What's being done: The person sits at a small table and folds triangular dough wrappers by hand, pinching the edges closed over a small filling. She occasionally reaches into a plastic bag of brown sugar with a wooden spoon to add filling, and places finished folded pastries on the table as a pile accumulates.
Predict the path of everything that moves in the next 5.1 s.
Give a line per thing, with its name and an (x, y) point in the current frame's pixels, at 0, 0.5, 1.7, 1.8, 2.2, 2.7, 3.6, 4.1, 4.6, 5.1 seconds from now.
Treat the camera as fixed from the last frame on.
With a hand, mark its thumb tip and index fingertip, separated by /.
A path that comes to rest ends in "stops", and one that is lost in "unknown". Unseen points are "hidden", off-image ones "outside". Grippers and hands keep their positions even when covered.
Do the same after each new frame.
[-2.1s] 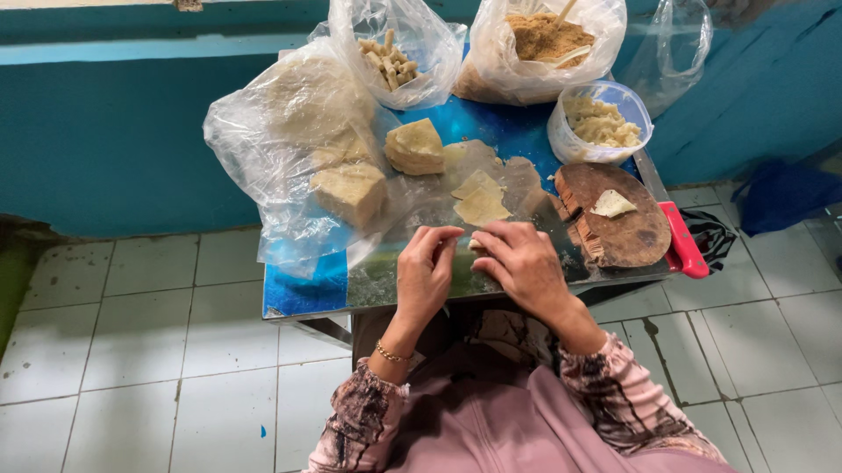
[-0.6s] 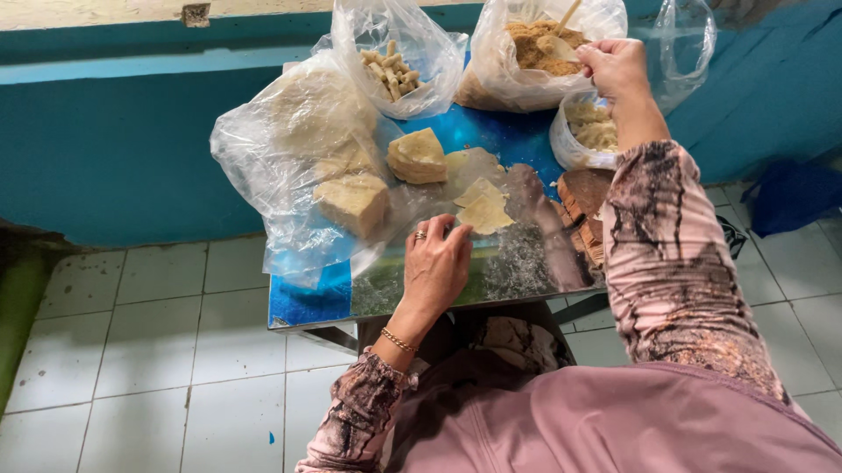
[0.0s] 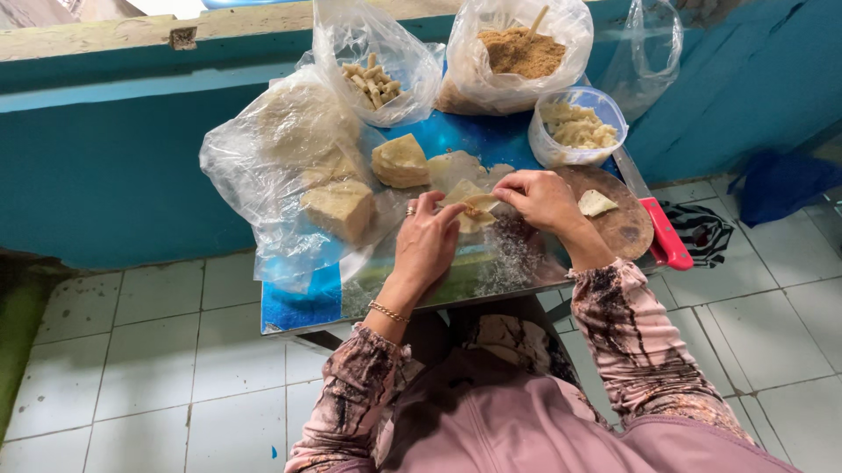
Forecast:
small white spoon: (480, 201) (474, 202) (518, 71) stops
thin pale yellow dough wrapper: (474, 215) (473, 213) (472, 212) (472, 212) (466, 212) (466, 212) (468, 212) (465, 215) (471, 243) (469, 243)
left hand: (454, 225)/(464, 207) (463, 235)/(471, 214) (447, 226)/(448, 216) (448, 219)/(446, 214) (444, 214)/(440, 212) (446, 216)/(442, 214) (460, 230)/(460, 222) (457, 214)/(457, 214) (467, 257)/(465, 257) (466, 263)/(466, 259)
right hand: (497, 192)/(498, 189) (493, 195)/(494, 192) (525, 58)/(535, 38) (510, 122)/(515, 108) (485, 218)/(490, 213) (484, 216)/(490, 212) (478, 229)/(475, 212) (470, 224)/(468, 216) (479, 260)/(481, 255) (480, 265)/(476, 256)

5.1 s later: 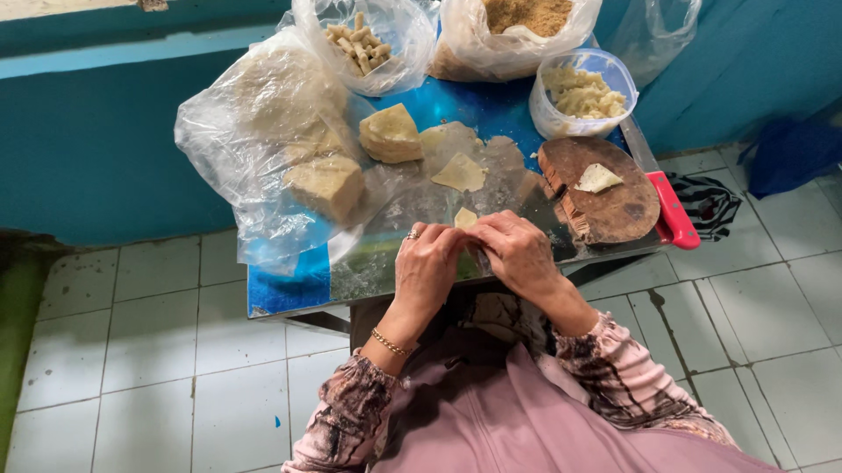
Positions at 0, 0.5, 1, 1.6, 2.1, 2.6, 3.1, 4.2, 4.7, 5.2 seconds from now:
thin pale yellow dough wrapper: (466, 221) (461, 217) (464, 217) (458, 219) (449, 206) (455, 184) hidden hidden hidden hidden
thin pale yellow dough wrapper: (459, 173) (459, 173) (459, 173) (459, 173) (459, 173) (459, 173) (459, 173) (507, 144) (467, 223) (467, 225)
left hand: (462, 241)/(462, 237) (464, 238)/(461, 234) (459, 222)/(453, 223) (429, 203)/(436, 191) (451, 217)/(451, 193) (445, 202)/(450, 198) (446, 204)/(448, 202) (430, 203)/(436, 200) (455, 247)/(454, 239) (453, 237)/(448, 225)
right hand: (477, 244)/(473, 234) (469, 226)/(474, 220) (467, 226)/(472, 221) (456, 253)/(464, 209) (464, 216)/(461, 198) (467, 185)/(468, 178) outside (521, 137)/(518, 139) (482, 253)/(468, 230) (629, 119)/(623, 91)

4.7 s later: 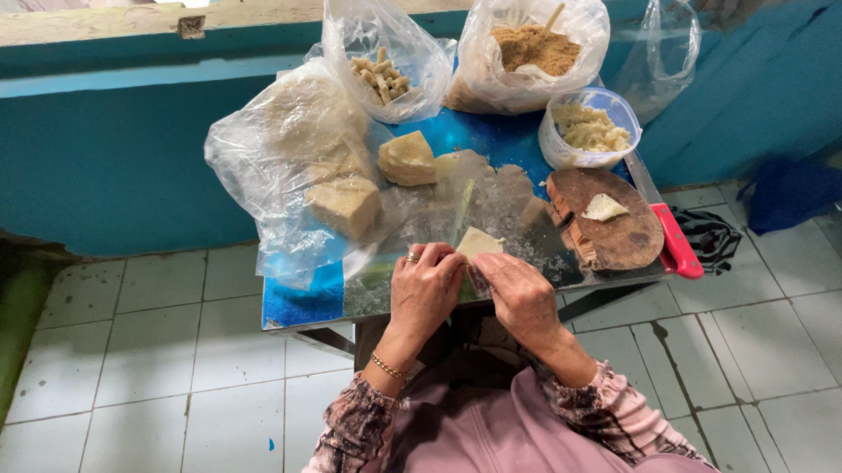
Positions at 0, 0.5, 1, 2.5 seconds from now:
right hand: (489, 276)/(476, 252) (632, 153)/(626, 127) (614, 157)/(613, 149) (540, 80)/(549, 75)

